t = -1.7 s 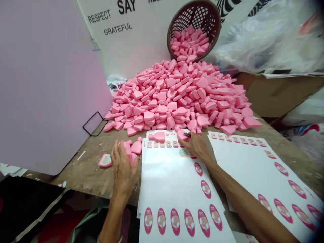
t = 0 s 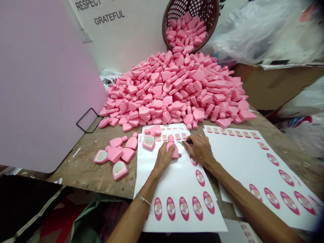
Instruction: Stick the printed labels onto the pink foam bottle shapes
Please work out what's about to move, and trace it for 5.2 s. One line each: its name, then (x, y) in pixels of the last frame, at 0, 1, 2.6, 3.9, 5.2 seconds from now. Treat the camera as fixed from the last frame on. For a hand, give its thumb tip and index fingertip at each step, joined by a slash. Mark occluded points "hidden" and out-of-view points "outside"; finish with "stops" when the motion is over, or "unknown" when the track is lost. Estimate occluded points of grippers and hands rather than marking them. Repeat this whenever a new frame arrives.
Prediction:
black tweezers: (187, 141) (189, 148) (128, 147) hidden (161, 155)
pink foam bottle: (149, 141) (149, 141) (120, 153) (115, 177) hidden
pink foam bottle: (154, 130) (154, 130) (154, 130) (154, 130) (151, 148)
pink foam bottle: (101, 157) (101, 157) (86, 162) hidden hidden
pink foam bottle: (120, 169) (120, 169) (92, 194) hidden hidden
pink foam bottle: (117, 142) (117, 142) (117, 142) (102, 151) hidden
pink foam bottle: (114, 154) (114, 154) (90, 152) (83, 167) hidden
pink foam bottle: (132, 142) (132, 142) (132, 142) (111, 157) hidden
pink foam bottle: (128, 155) (128, 155) (108, 153) (102, 174) hidden
pale green label: (149, 141) (149, 141) (118, 153) (112, 179) hidden
pale green label: (180, 145) (172, 151) hidden hidden hidden
left hand: (176, 143)/(175, 145) (162, 139)/(177, 143) (110, 155)/(99, 148) (80, 154)/(91, 153) (150, 146)/(150, 144)
right hand: (184, 142)/(187, 142) (178, 147)/(176, 145) (128, 145)/(130, 140) (116, 170)/(116, 153) (155, 158)/(157, 153)

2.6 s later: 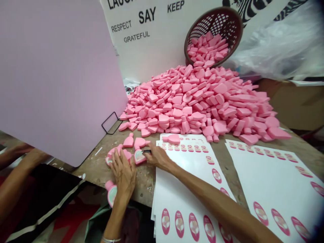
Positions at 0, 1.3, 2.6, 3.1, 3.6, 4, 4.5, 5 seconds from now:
black tweezers: (147, 151) hidden (182, 164) (219, 167) outside outside (226, 197) (225, 196)
pink foam bottle: (140, 157) (134, 180) hidden hidden hidden hidden hidden hidden
pink foam bottle: (173, 139) (173, 139) (168, 155) (165, 162) (175, 166) (192, 177) (203, 201) (204, 200)
pink foam bottle: (129, 141) (121, 153) hidden hidden hidden hidden hidden hidden
pink foam bottle: (114, 152) (106, 165) hidden hidden hidden hidden hidden hidden
pink foam bottle: (140, 142) (128, 160) hidden hidden hidden hidden hidden hidden
pink foam bottle: (127, 155) (116, 176) hidden hidden hidden hidden hidden hidden
white label sheet: (190, 196) (190, 196) (190, 196) (191, 193) (278, 203) (292, 199) stops
pale green label: (139, 156) (132, 181) hidden hidden hidden hidden hidden hidden
left hand: (131, 157)/(122, 149) (104, 152)/(113, 153) (173, 154)/(170, 151) (176, 162)/(169, 158) (186, 167)/(182, 164) (202, 173)/(201, 174) (214, 198)/(210, 197) (212, 197)/(209, 194)
right hand: (148, 150)/(149, 145) (134, 173)/(134, 156) (177, 166)/(177, 162) (216, 167)/(220, 168) (312, 179)/(316, 183) (309, 174)/(312, 178) (226, 197)/(223, 196) (220, 196)/(223, 197)

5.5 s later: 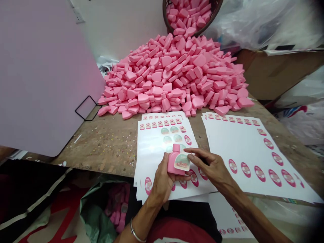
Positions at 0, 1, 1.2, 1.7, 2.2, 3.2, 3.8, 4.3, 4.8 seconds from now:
black tweezers: (200, 159) (196, 150) (187, 150) (207, 174) (216, 162) (198, 131) (181, 150) (181, 150) (184, 152)
pink foam bottle: (178, 161) (174, 161) (175, 164) (125, 142) (120, 141) stops
pink foam bottle: hidden hidden hidden hidden hidden (180, 136) (163, 155) stops
white label sheet: (167, 155) (167, 155) (167, 155) (167, 155) (169, 158) (170, 147) stops
pale green label: (182, 162) (175, 162) (175, 165) (127, 143) (120, 142) stops
pale green label: (174, 158) (174, 158) (174, 158) (174, 158) (174, 158) (174, 158) (174, 158) (170, 152) (162, 155)
left hand: (167, 152)/(181, 155) (181, 161)/(181, 155) (187, 174)/(183, 160) (126, 140)/(125, 140) (143, 143)/(137, 134) (168, 143)/(164, 127) (169, 151)/(168, 151) (168, 150)/(168, 150) (152, 146)/(166, 148)
right hand: (189, 155)/(186, 151) (182, 157)/(187, 142) (176, 156)/(180, 142) (202, 173)/(209, 174) (205, 160)/(208, 161) (195, 135)/(190, 130) (179, 150)/(180, 150) (177, 151)/(181, 151) (172, 150)/(170, 145)

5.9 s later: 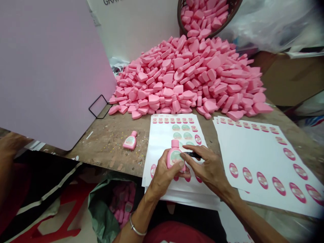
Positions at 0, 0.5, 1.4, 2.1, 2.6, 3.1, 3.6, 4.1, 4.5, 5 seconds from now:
black tweezers: (193, 155) (191, 142) (205, 138) (204, 143) (212, 141) (204, 144) (201, 142) (206, 136) (209, 122) (214, 111)
pink foam bottle: (175, 157) (174, 166) (133, 137) stops
pink foam bottle: hidden hidden (177, 156) (186, 146) (183, 144) (184, 145) (184, 144) (183, 144) (170, 148) (142, 140)
pale green label: (176, 158) (177, 167) (132, 137) stops
pale green label: hidden hidden (195, 144) (195, 144) (197, 139) (187, 145) (186, 144) (185, 143) (173, 147) hidden
left hand: (184, 160)/(182, 153) (182, 169)/(182, 160) (188, 155)/(188, 159) (193, 139)/(191, 142) (184, 135)/(188, 141) (175, 133)/(190, 139) (175, 133)/(190, 139) (191, 146)/(191, 142) (176, 148)/(175, 143) (167, 130)/(167, 130)
right hand: (184, 154)/(184, 147) (178, 150)/(181, 135) (197, 139)/(195, 144) (198, 142)/(199, 144) (202, 139)/(206, 142) (193, 141)/(190, 140) (191, 140)/(190, 139) (196, 138)/(197, 129) (196, 124)/(200, 119) (204, 113)/(211, 114)

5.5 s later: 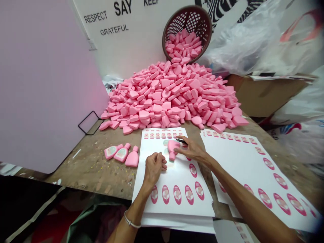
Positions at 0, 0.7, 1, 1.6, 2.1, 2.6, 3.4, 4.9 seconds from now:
black tweezers: (181, 141) (177, 143) (178, 151) (179, 159) (186, 157) (178, 161) (172, 158) (175, 148)
pink foam bottle: (173, 148) (171, 153) (157, 159) (159, 162) (157, 163) (158, 164) (156, 162) (108, 169)
pale green label: (170, 162) (170, 162) (170, 162) (170, 162) (170, 158) (160, 164) (158, 162) (107, 169)
left hand: (162, 151)/(164, 159) (174, 161)/(170, 153) (163, 155)/(161, 154) (163, 158)/(163, 159) (149, 156)/(161, 159) (149, 155)/(164, 157) (164, 163)/(163, 157) (164, 145)/(163, 148)
right hand: (177, 148)/(176, 136) (168, 145)/(174, 148) (176, 150)/(176, 151) (175, 159)/(177, 160) (175, 155)/(176, 152) (167, 159)/(165, 158) (167, 158)/(169, 152) (175, 147)/(174, 148)

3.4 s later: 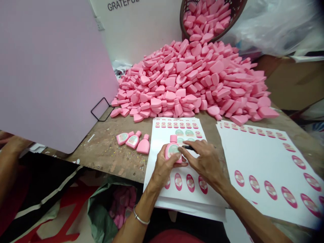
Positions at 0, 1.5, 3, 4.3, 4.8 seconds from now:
black tweezers: (188, 147) (189, 138) (194, 138) (196, 105) (197, 134)
pink foam bottle: (173, 151) (123, 154) stops
pink foam bottle: hidden (174, 139) (177, 141) (136, 142) (129, 144)
pale green label: (174, 151) (123, 153) stops
pale green label: hidden (183, 141) (178, 140) hidden (128, 144)
left hand: (180, 152)/(178, 146) (179, 134)/(176, 137) (166, 133)/(180, 137) (139, 141)/(136, 139) (191, 146)/(192, 146)
right hand: (182, 147)/(184, 141) (189, 137)/(188, 138) (184, 137)/(181, 135) (191, 104)/(194, 107) (197, 135)/(197, 142)

